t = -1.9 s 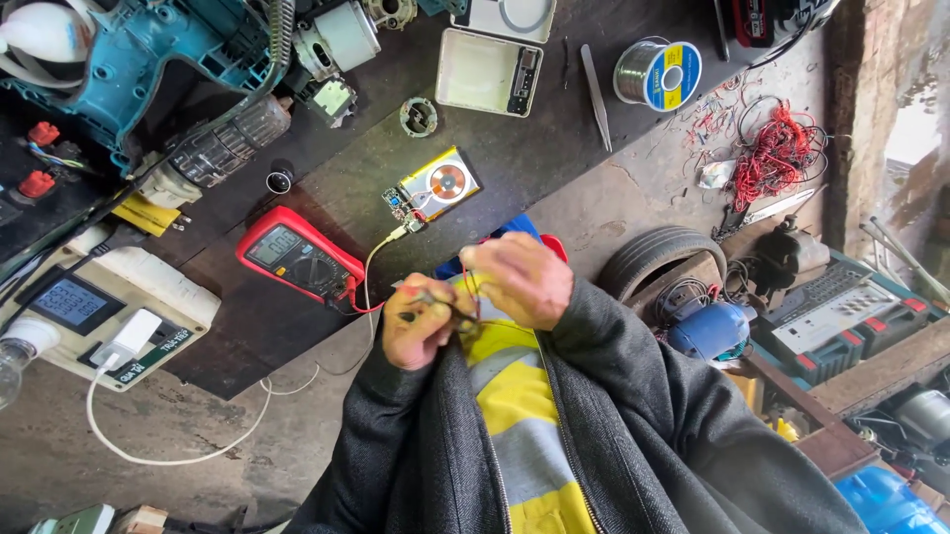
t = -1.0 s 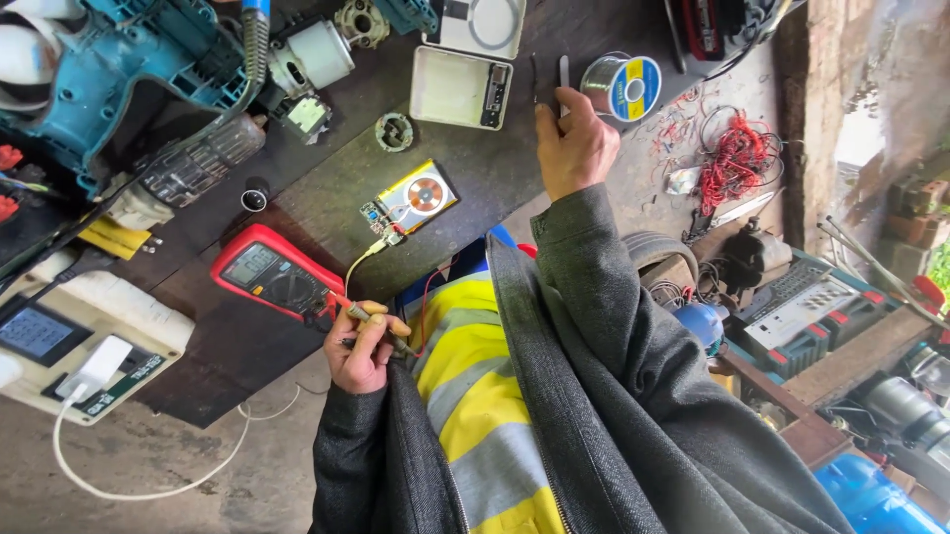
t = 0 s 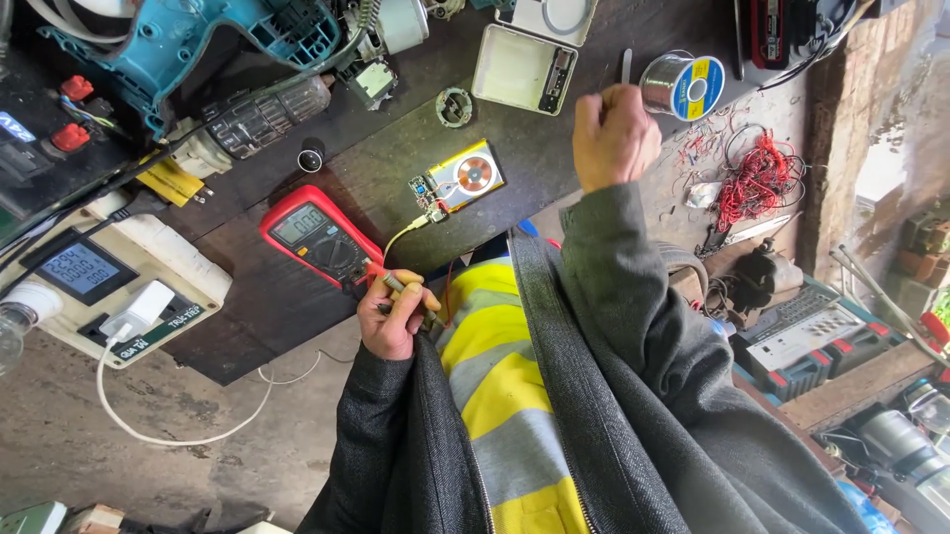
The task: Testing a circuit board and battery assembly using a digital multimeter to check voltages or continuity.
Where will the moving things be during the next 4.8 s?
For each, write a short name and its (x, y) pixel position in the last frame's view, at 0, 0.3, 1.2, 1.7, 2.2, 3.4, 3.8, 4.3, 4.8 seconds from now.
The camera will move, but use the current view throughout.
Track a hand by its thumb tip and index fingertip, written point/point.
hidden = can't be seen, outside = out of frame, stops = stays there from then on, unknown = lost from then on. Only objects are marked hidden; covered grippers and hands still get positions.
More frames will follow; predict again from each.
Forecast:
black multimeter probe: (427, 316) (431, 314) (441, 309) stops
left hand: (416, 286)/(420, 283) (442, 272)/(441, 259) (442, 277)/(444, 272) (432, 282)/(438, 274) (434, 291)/(437, 283) (432, 289)/(429, 281) (440, 291)/(436, 282) stops
right hand: (599, 103)/(595, 111) (489, 247)/(487, 249) (454, 290)/(453, 292) (455, 295)/(454, 298) (457, 303)/(461, 310) (448, 303)/(445, 304) stops

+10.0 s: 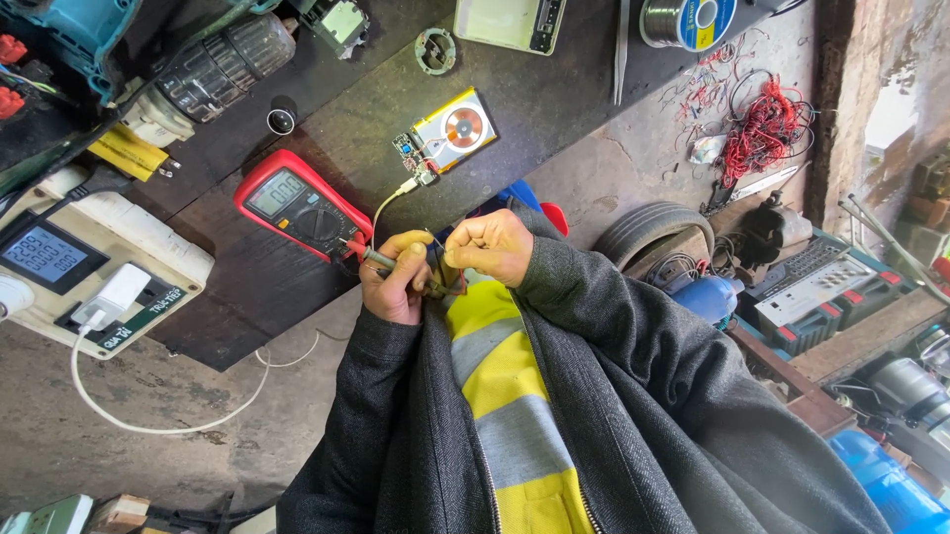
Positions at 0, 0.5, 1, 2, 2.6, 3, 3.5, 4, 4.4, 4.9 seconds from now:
red multimeter probe with grey grip: (378, 260) (386, 257) (388, 257) (412, 232) (413, 225) (521, 211) (500, 201) (489, 199) stops
black multimeter probe: (436, 264) (438, 272) (438, 273) (446, 260) (439, 275) (399, 301) (377, 250) (375, 172) (378, 168) (389, 164)
left hand: (422, 247)/(428, 239) (430, 248)/(434, 244) (432, 244)/(435, 242) (441, 226)/(456, 203) (419, 230)/(470, 221) (390, 265)/(385, 246) (357, 223)/(374, 203) (377, 155)/(384, 137) (379, 152)/(384, 135) (391, 153)/(397, 137)
right hand: (439, 260)/(438, 260) (440, 266)/(437, 267) (438, 266)/(433, 267) (542, 126)/(541, 112) (476, 266)/(450, 261) (492, 200)/(494, 196) (461, 198)/(465, 188) (440, 191)/(449, 183) stops

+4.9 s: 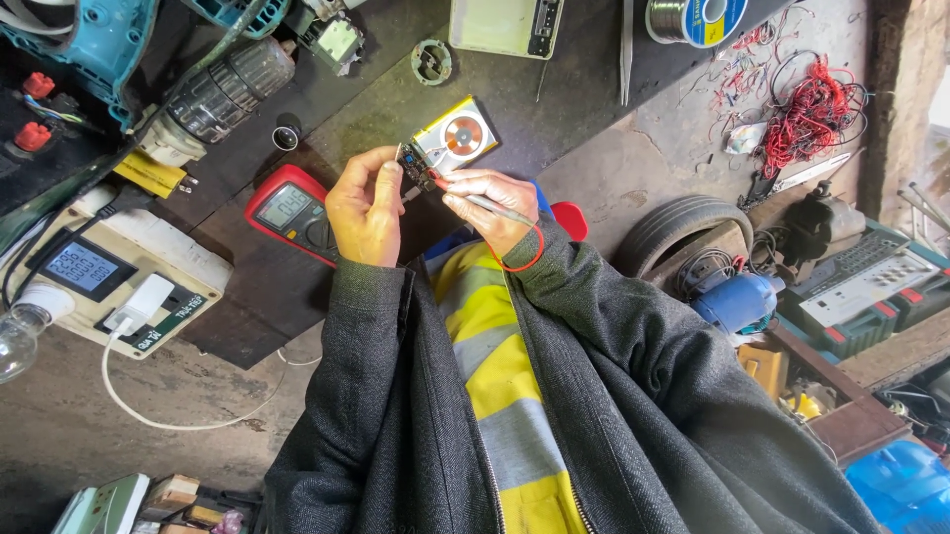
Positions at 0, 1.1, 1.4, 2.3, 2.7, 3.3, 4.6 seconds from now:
black multimeter probe: (389, 175) (410, 159) (405, 160) (387, 156) stops
left hand: (390, 164)/(397, 149) (414, 137)/(419, 126) (409, 139)/(413, 126) (392, 137)/(398, 127) stops

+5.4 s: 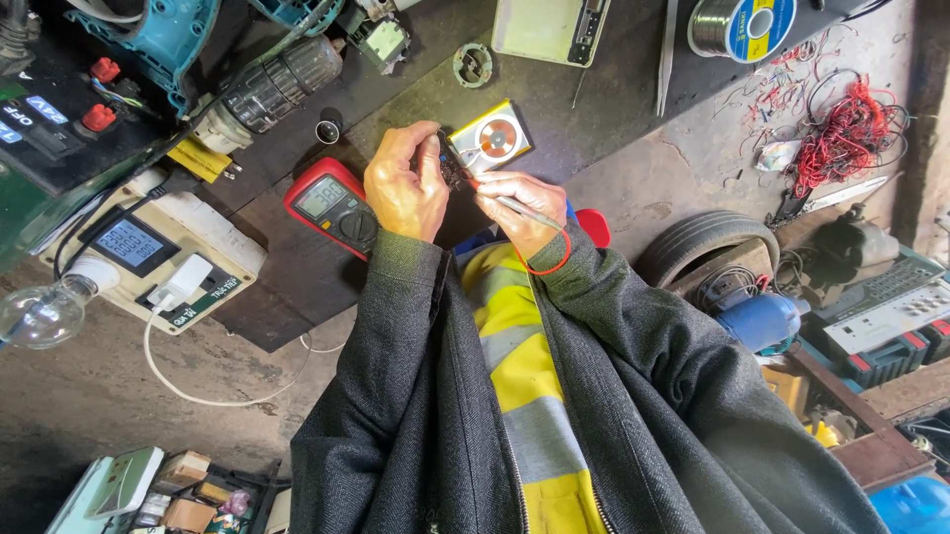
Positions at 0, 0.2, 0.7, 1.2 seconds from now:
black multimeter probe: (422, 153) (421, 152) (422, 153) (468, 252)
left hand: (428, 135)/(435, 124) (427, 135)/(436, 124) (429, 135)/(435, 124) (467, 254)/(466, 244)
right hand: (479, 193)/(480, 191) (478, 195)/(479, 191) (477, 195)/(481, 191) (545, 191)/(508, 198)

